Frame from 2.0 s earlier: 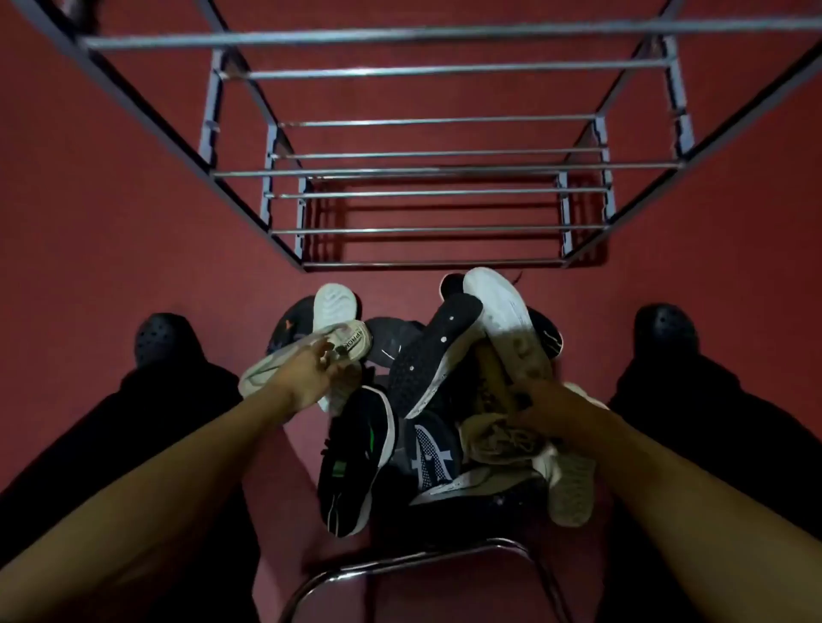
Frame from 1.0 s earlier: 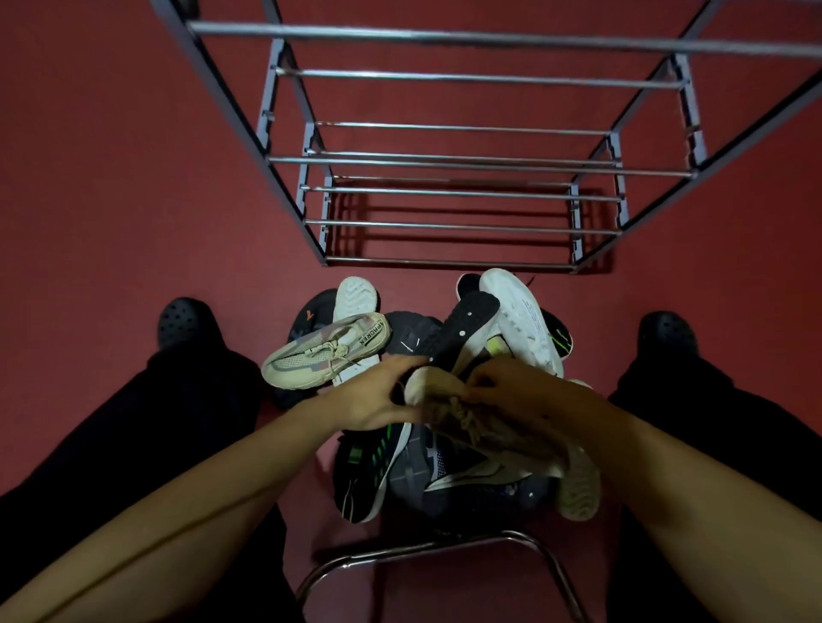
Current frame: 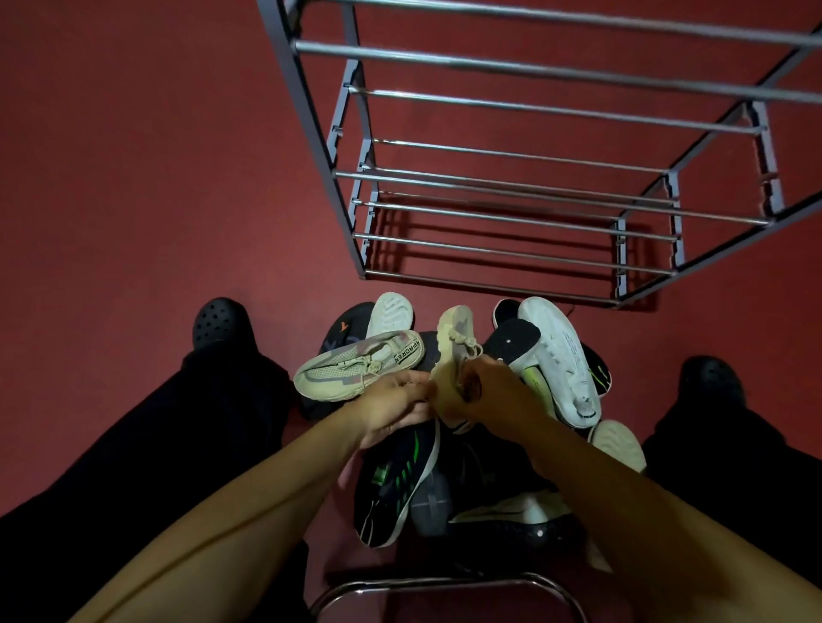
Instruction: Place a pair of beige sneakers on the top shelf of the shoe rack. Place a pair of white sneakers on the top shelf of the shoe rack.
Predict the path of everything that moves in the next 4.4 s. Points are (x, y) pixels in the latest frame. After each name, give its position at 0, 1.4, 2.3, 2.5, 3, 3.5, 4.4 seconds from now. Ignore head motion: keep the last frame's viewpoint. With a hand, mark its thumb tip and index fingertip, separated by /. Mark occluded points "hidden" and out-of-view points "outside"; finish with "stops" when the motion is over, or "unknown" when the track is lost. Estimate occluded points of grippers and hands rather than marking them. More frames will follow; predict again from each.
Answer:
beige chunky sneaker: (358, 366) (406, 365) (482, 180) outside outside outside outside
beige chunky sneaker: (453, 360) (484, 362) (605, 148) (610, 20) outside (529, 2) outside
left hand: (434, 391)/(441, 389) (408, 397)/(401, 360) unknown
right hand: (447, 406)/(461, 388) (487, 391)/(490, 325) unknown

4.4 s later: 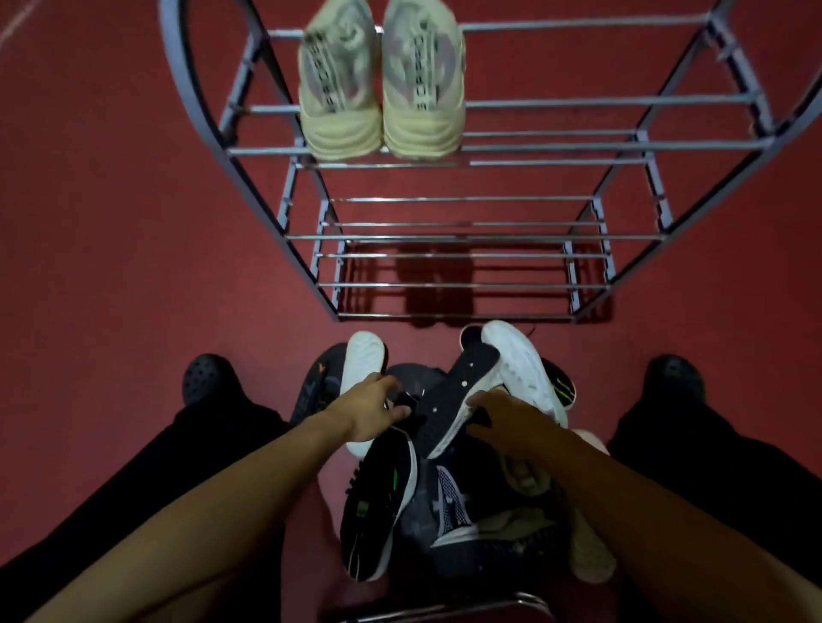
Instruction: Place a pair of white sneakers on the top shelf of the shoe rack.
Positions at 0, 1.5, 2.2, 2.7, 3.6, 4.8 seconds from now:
white knit sneaker with black sole: (459, 398) (426, 411) (446, 397) (447, 397) (440, 405) (440, 405)
white sneaker with white sole: (361, 379) (363, 373) (369, 394) (389, 396) (384, 396) (464, 392)
left hand: (409, 408)/(396, 393) (362, 366)/(380, 404) (359, 386)/(370, 404) (384, 421)/(373, 409) (393, 408)/(386, 378) (440, 368)/(448, 353)
right hand: (468, 428)/(467, 402) (473, 414)/(471, 406) (446, 412)/(454, 420) (451, 411)/(462, 406) (491, 391)/(487, 391) (476, 416)/(483, 407)

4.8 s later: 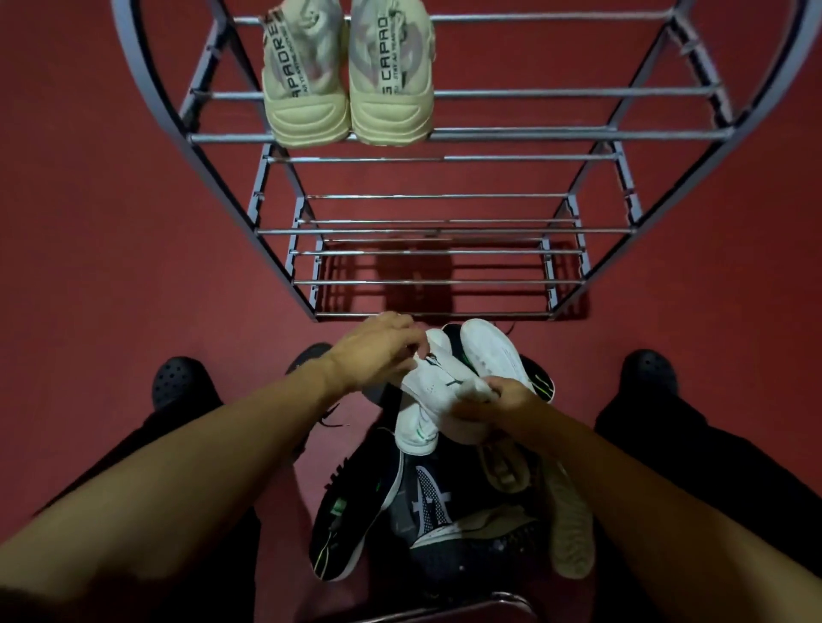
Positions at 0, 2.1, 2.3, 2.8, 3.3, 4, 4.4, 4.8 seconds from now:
white knit sneaker with black sole: (419, 411) (425, 386) (424, 387) (428, 387) (428, 390) (425, 382) (425, 387) (374, 359)
white sneaker with white sole: (443, 388) (346, 388) (346, 388) (346, 388) (346, 388) hidden hidden hidden
white sneaker with white sole: (496, 356) (501, 370) (498, 370) (501, 371) (373, 369) (334, 389) stops
left hand: (417, 363)/(425, 348) (425, 433)/(427, 414) (425, 435)/(425, 414) (433, 418)/(426, 418) (370, 392)/(359, 385) (439, 425)/(418, 412) (419, 416)/(411, 426) (371, 387)/(352, 388)
right hand: (454, 411)/(461, 403) (530, 426)/(524, 423) (529, 414)/(527, 411) (532, 387)/(531, 385) (491, 411)/(491, 408) (437, 429)/(431, 417) (483, 426)/(489, 417) (471, 466)/(492, 461)

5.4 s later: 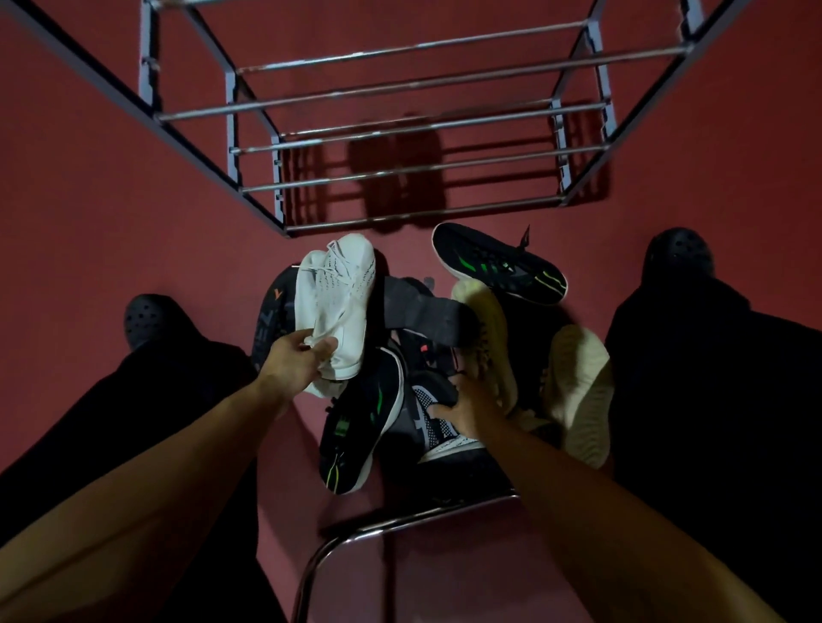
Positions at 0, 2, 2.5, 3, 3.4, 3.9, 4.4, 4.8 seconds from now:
white knit sneaker with black sole: (344, 306) (347, 334) (350, 333) (353, 328) (359, 338) (356, 322) (364, 317) (385, 274)
white knit sneaker with black sole: (460, 457) (456, 454) (456, 460) (415, 303) (407, 315) (403, 340) (407, 344) (406, 367)
black sneaker with gray pattern: (434, 409) (490, 297) stops
left hand: (335, 339)/(329, 343) (330, 367)/(314, 353) (334, 368)/(318, 354) (330, 364)/(317, 348) (354, 397)/(354, 380) (396, 326)/(371, 331) (384, 331)/(385, 325) (377, 310)/(384, 304)
right hand: (428, 409)/(445, 385) (493, 471)/(495, 456) (475, 443)/(479, 437) (420, 333)/(419, 318) (405, 377)/(409, 354) (406, 310)/(405, 315) (414, 294)/(416, 275) (423, 349)/(433, 297)

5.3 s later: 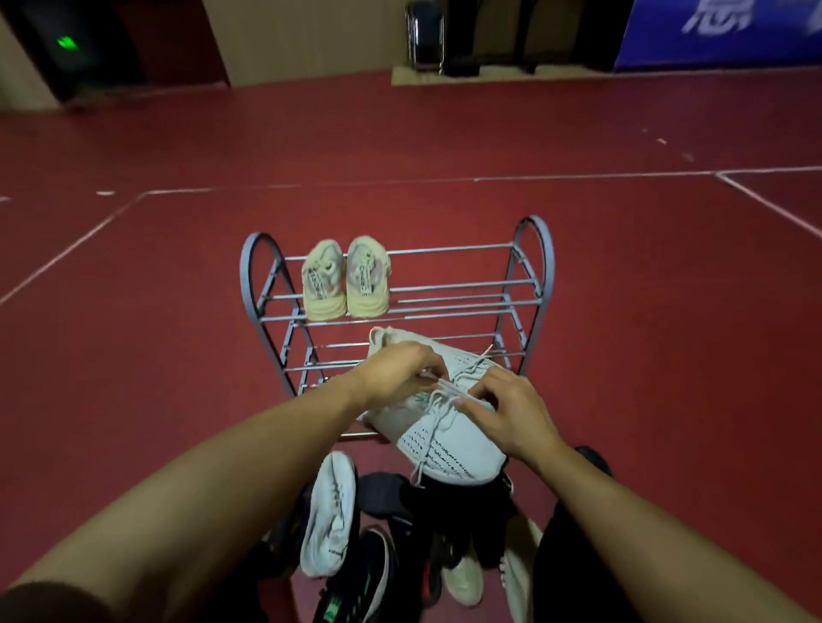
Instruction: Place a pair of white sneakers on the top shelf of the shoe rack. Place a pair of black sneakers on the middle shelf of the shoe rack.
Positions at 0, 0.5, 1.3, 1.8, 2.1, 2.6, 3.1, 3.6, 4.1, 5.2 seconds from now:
white knit sneaker with black sole: (443, 362) (481, 256) (481, 260) (487, 260) (489, 259) (490, 279) stops
white knit sneaker with black sole: (437, 434) (447, 295) (439, 272) (444, 266) (441, 268) (445, 280) stops
black sneaker with gray pattern: (454, 489) (454, 489) (454, 489) (454, 489) (454, 489) (454, 489) (454, 489) (448, 491) (393, 503) (343, 487)
left hand: (436, 381)/(443, 375) (435, 262)/(423, 241) (448, 318)/(445, 306) (444, 302)/(449, 290) (451, 312)/(450, 288) (421, 378)/(421, 372) (377, 516)/(372, 517) (380, 525)/(381, 524) (380, 515)/(384, 495) (340, 498)/(350, 482)
right hand: (454, 401)/(476, 406) (475, 281)/(487, 293) (466, 280)/(475, 281) (486, 274)/(482, 276) (483, 282)/(479, 279) (450, 391)/(448, 381) (432, 540)/(439, 526) (431, 530)/(440, 523) (394, 494)/(401, 496) (415, 511)/(430, 486)

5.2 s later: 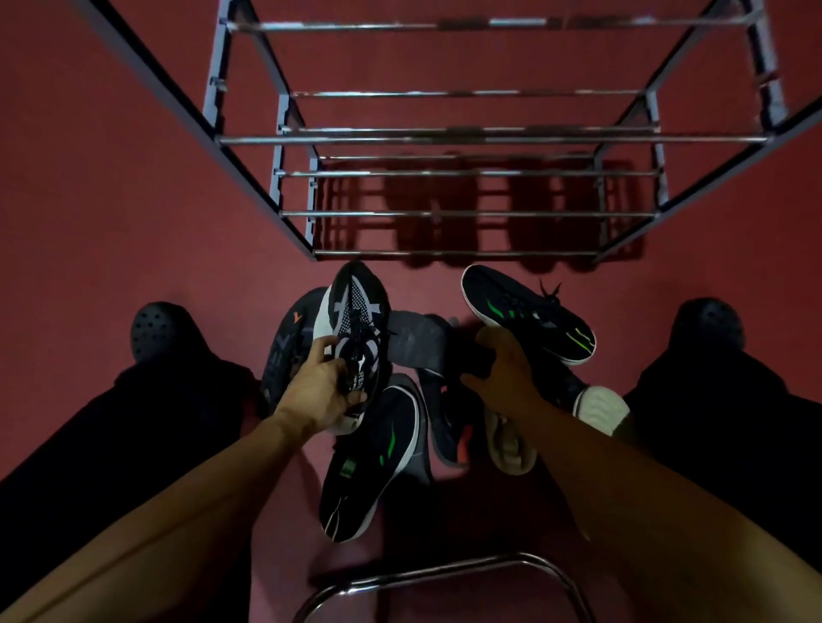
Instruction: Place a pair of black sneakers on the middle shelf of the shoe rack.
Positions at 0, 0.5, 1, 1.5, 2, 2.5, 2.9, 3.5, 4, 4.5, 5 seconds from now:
black sneaker with gray pattern: (358, 340) (351, 348) (364, 350) (487, 346) (477, 358) (473, 362) (477, 371) (469, 257) (460, 199) (487, 161) (469, 102)
black sneaker with gray pattern: (434, 347) (421, 367) (431, 374) (425, 353) (432, 369) (429, 371) (425, 390) (373, 294) (387, 311) (351, 286) (323, 112)
left hand: (354, 367)/(369, 345) (353, 400)/(342, 377) (353, 394)/(353, 383) (489, 416)/(487, 388) (448, 439)/(446, 403) (464, 451)/(450, 411) (445, 448)/(441, 392) (407, 394)/(397, 353) (390, 410)/(394, 367) (357, 419)/(357, 358) (334, 243)/(339, 188)
right hand: (461, 378)/(483, 342) (423, 418)/(446, 397) (445, 414)/(449, 400) (489, 377)/(490, 368) (491, 419)/(490, 400) (498, 449)/(488, 422) (494, 440)/(494, 390) (476, 392)/(485, 327) (465, 325)/(475, 268) (488, 314)/(511, 238) (466, 216)/(472, 144)

